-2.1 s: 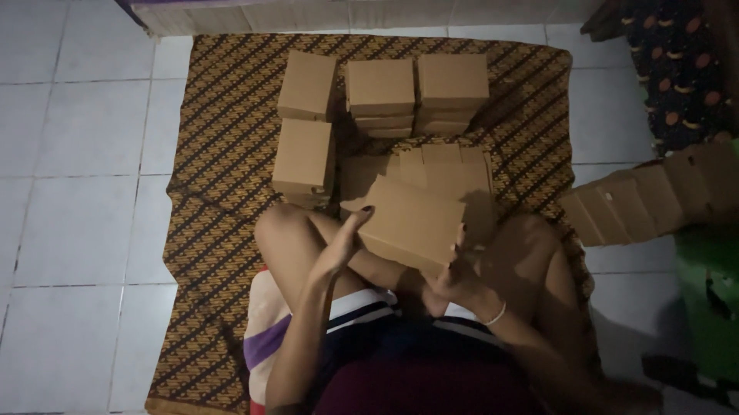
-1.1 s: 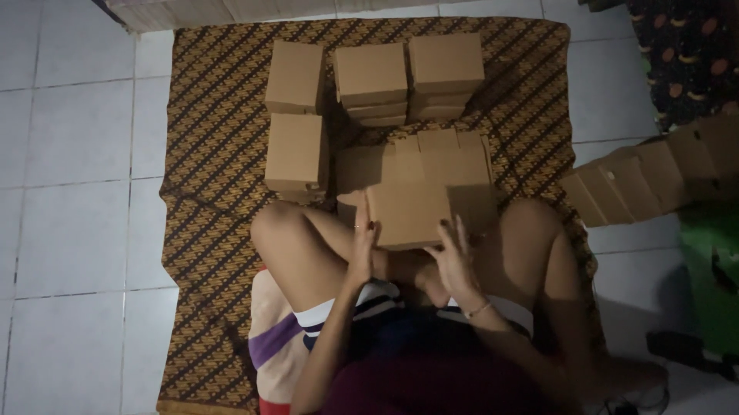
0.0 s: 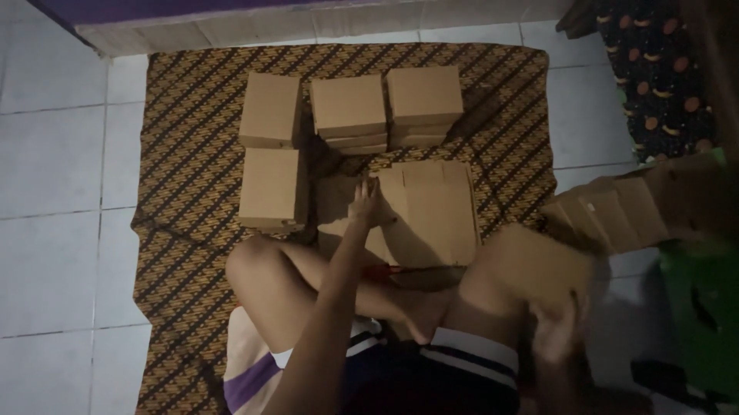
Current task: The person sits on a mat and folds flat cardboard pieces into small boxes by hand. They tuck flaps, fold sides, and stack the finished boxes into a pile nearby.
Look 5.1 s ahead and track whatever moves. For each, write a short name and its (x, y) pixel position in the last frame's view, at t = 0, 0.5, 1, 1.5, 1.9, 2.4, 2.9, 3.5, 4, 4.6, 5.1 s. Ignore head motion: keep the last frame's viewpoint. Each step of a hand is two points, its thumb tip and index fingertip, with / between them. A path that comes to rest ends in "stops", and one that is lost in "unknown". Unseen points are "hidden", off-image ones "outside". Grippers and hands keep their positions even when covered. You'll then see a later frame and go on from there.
folded brown cardboard box: (543, 270) (476, 133) (430, 169) (450, 82) (429, 74) (430, 78) (433, 80) stops
left hand: (384, 209)/(374, 175) (384, 246)/(375, 214) (394, 250)/(378, 211) (396, 253)/(379, 214) (392, 247)/(378, 211) (397, 251)/(380, 212) (398, 250)/(381, 212) (396, 250)/(381, 211) (397, 252)/(381, 213) (393, 258)/(389, 231) (394, 267)/(387, 246)
right hand: (541, 293)/(572, 278) (508, 139)/(527, 135) (454, 172)/(465, 162) (480, 89)/(500, 84) (461, 79)/(475, 67) (461, 76)/(480, 69) (461, 77)/(475, 78) (459, 75)/(475, 76) (489, 95)/(499, 93) (460, 198)/(473, 200) (468, 202)/(473, 205)

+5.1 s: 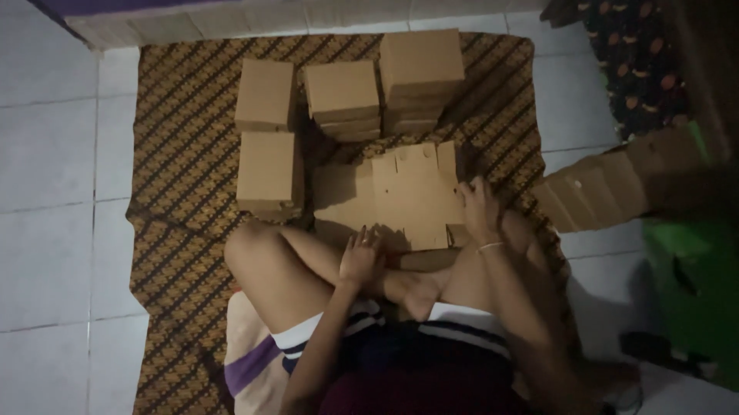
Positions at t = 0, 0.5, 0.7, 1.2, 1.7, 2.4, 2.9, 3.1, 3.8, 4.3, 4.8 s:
die-cut cardboard box blank: (404, 198) (396, 200) (423, 210) (391, 251) (403, 270) (411, 234) (421, 228) (410, 218) (410, 225) (410, 224) (403, 226)
left hand: (387, 258)/(380, 238) (387, 256)/(385, 240) (393, 257)/(385, 227) (387, 268)/(379, 223) (376, 266)/(391, 251) (376, 240)/(363, 234) (399, 241)/(396, 225) (414, 245)/(408, 228) (420, 250)/(415, 231) (419, 247)/(415, 228) (416, 245)/(411, 229)
right hand: (458, 192)/(463, 194) (470, 190)/(467, 187) (479, 199)/(476, 201) (383, 304)/(379, 284) (460, 247)/(465, 214) (465, 232)/(464, 237) (468, 225)/(467, 230) (454, 235)/(458, 241) (444, 237)/(452, 238) (441, 239)/(448, 237) (436, 237)/(437, 236)

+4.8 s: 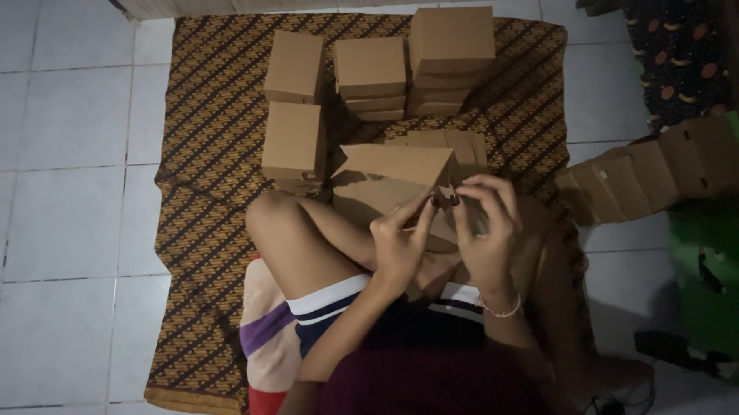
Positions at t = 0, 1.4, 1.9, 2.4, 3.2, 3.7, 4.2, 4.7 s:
left hand: (435, 202)/(431, 185) (429, 199)/(425, 184) (355, 168)/(363, 170) (417, 198)/(417, 199) (455, 214)/(456, 208) (456, 195)/(458, 198) (452, 190)/(456, 195) (450, 189)/(454, 191)
right hand: (455, 195)/(456, 193) (440, 217)/(483, 151) (461, 223)/(482, 179) (464, 191)/(459, 163) (461, 177)/(459, 177) (471, 176)/(479, 174) (473, 184)/(479, 182) (475, 181)/(479, 179)

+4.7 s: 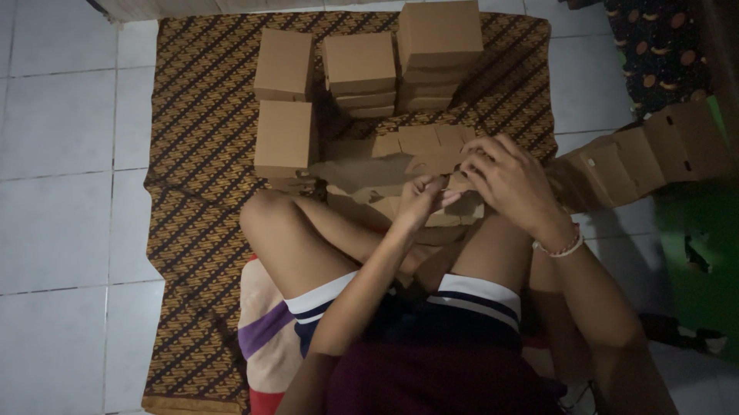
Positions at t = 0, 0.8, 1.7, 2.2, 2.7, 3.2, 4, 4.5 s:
die-cut cardboard box blank: (418, 173) (413, 167) (420, 170) (416, 181) (431, 183) (436, 181) (431, 170) (421, 188)
left hand: (445, 181)/(448, 183) (447, 180)/(449, 183) (462, 196)/(450, 212) (460, 202)/(455, 185) (380, 156)/(402, 177) (391, 174)/(402, 175) (428, 176)/(429, 172) (432, 193)/(435, 179)
right hand: (469, 171)/(474, 169) (468, 180)/(476, 175) (449, 194)/(446, 175) (449, 181)/(447, 175) (456, 175)/(452, 176) (460, 182)/(455, 179) (458, 139)/(455, 138) (452, 156)/(448, 155)

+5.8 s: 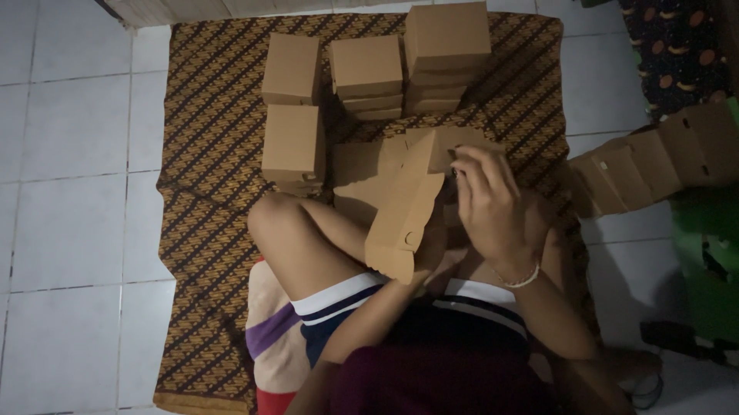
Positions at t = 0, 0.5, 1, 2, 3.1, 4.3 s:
left hand: (435, 212)/(433, 192) (425, 213)/(423, 197) (438, 219)/(437, 194) (418, 208)/(426, 195) (468, 207)/(458, 206) (415, 183)/(417, 195)
right hand: (455, 167)/(453, 166) (444, 175)/(446, 177) (452, 172)/(455, 174) (447, 179)/(452, 184) (425, 197)/(429, 193) (465, 172)/(453, 168)

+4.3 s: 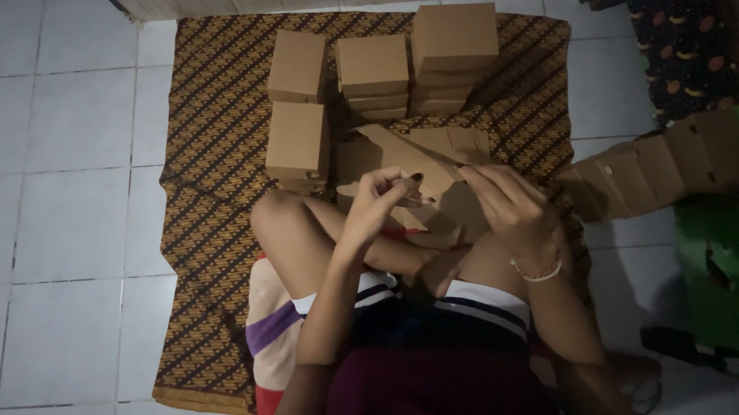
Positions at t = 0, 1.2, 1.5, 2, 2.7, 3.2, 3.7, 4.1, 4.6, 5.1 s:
die-cut cardboard box blank: (430, 179) (433, 169) (429, 173) (429, 174) (426, 171) (427, 169) (432, 163) (431, 171) (447, 191) (450, 192)
left hand: (419, 181)/(421, 193) (443, 189)/(446, 168) (449, 190)/(447, 170) (450, 192)/(446, 172) (445, 191)/(439, 171) (441, 193)/(439, 170) (425, 179)/(421, 169) (396, 178)/(406, 164) (390, 169)/(398, 170) (448, 195)/(449, 188)
right hand: (470, 171)/(458, 166) (476, 167)/(481, 166) (473, 168)/(476, 166) (469, 170)/(475, 170) (461, 176)/(464, 173) (458, 177)/(456, 174) (439, 195)/(463, 180) (452, 200)/(482, 158) (494, 215)/(508, 172) (471, 177)/(465, 156)

